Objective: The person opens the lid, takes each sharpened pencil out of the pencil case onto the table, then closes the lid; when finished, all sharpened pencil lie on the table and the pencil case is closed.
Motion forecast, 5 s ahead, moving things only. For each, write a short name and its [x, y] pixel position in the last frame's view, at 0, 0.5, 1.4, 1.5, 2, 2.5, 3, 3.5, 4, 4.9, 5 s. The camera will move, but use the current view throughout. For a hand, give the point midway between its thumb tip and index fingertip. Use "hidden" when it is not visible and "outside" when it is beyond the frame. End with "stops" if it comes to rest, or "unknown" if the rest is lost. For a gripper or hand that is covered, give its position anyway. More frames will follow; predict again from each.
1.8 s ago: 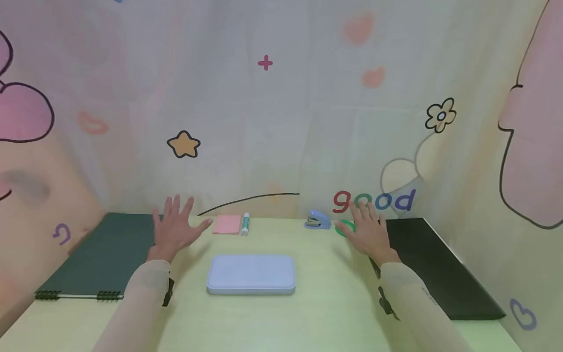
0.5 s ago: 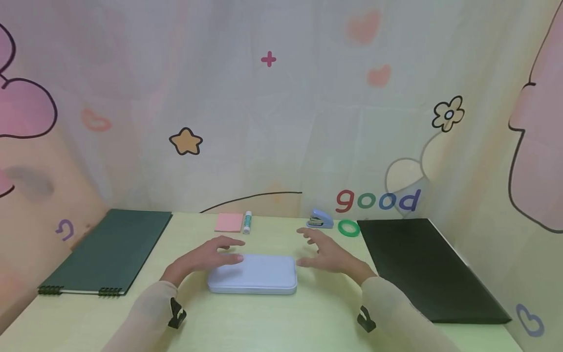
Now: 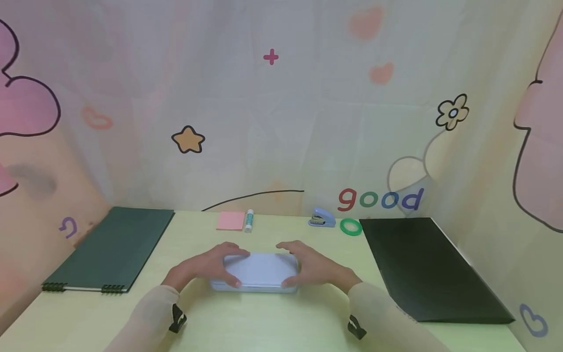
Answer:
left hand: [250, 262] [250, 266] [251, 262] [251, 263] [252, 263] [252, 263] [252, 263] [252, 261] [247, 256] [235, 250] [235, 249]
right hand: [282, 258] [276, 268] [277, 264] [277, 265] [278, 264] [278, 263] [278, 262] [281, 254] [283, 245] [288, 229] [290, 226]

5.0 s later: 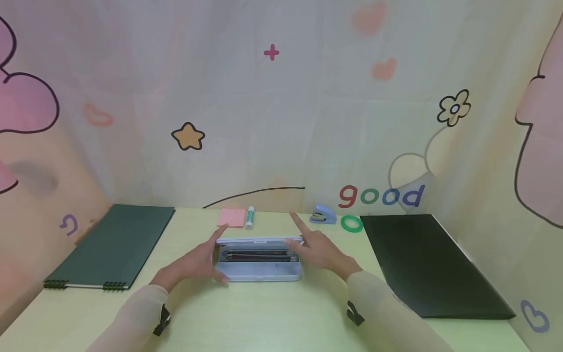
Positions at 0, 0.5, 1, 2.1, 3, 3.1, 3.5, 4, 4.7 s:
light blue pencil case: [259, 259] [259, 251] [259, 247] stops
left hand: [236, 246] [233, 240] [236, 240] [245, 253] stops
right hand: [290, 223] [292, 210] [292, 204] [293, 205] [281, 217] [277, 223] [268, 244] [264, 250] [262, 253]

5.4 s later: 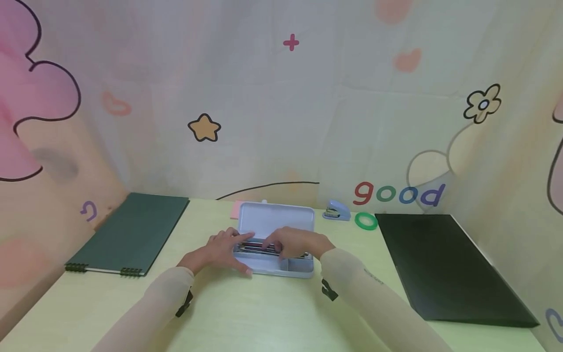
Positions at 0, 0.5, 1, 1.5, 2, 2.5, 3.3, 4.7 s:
black pencil: [274, 251] [282, 252] [296, 248] [320, 242] [343, 241] [358, 247] [355, 251] [356, 252]
right hand: [275, 250] [280, 248] [293, 244] [314, 240] [336, 240] [354, 246] [353, 249] [349, 243]

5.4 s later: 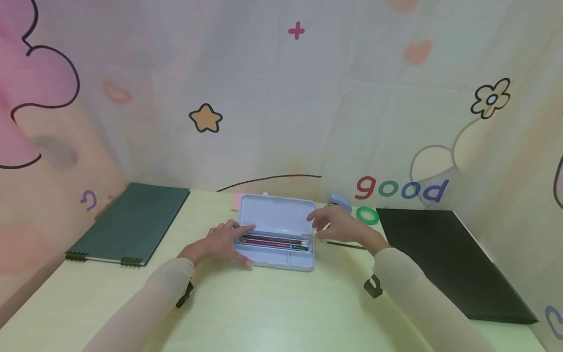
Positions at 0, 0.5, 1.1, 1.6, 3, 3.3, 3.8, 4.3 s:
reddish-brown pencil: hidden hidden hidden hidden [277, 243] [280, 243] [292, 241] [310, 240]
right hand: [311, 226] [288, 236] [280, 241] [276, 240] [274, 242] [278, 240] [287, 238] [304, 236]

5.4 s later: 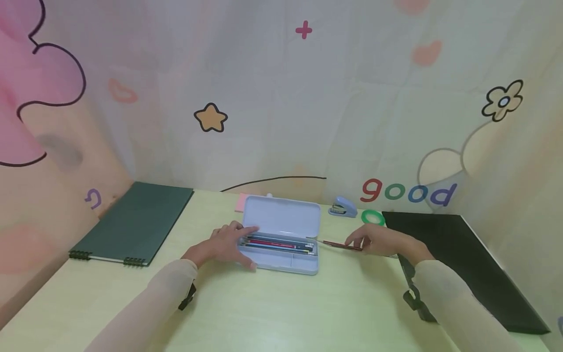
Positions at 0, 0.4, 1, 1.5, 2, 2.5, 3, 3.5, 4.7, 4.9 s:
right hand: [349, 246] [356, 248] [356, 250] [360, 247] [359, 244] [360, 243] [354, 239] [331, 227] [284, 244] [282, 244]

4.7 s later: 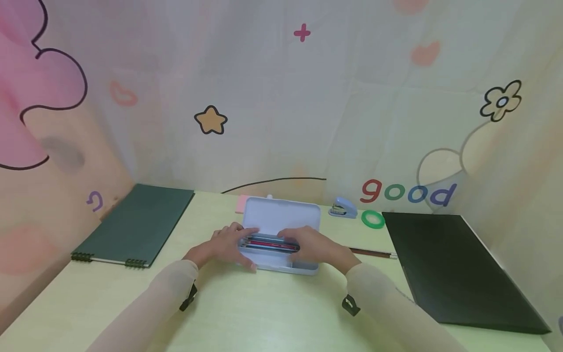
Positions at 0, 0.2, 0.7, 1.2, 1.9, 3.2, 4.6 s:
blue pencil: hidden hidden hidden [277, 247] [280, 248] [291, 246] [353, 246]
right hand: [284, 244] [282, 245] [280, 243] [280, 244] [276, 245] [287, 244] [345, 242]

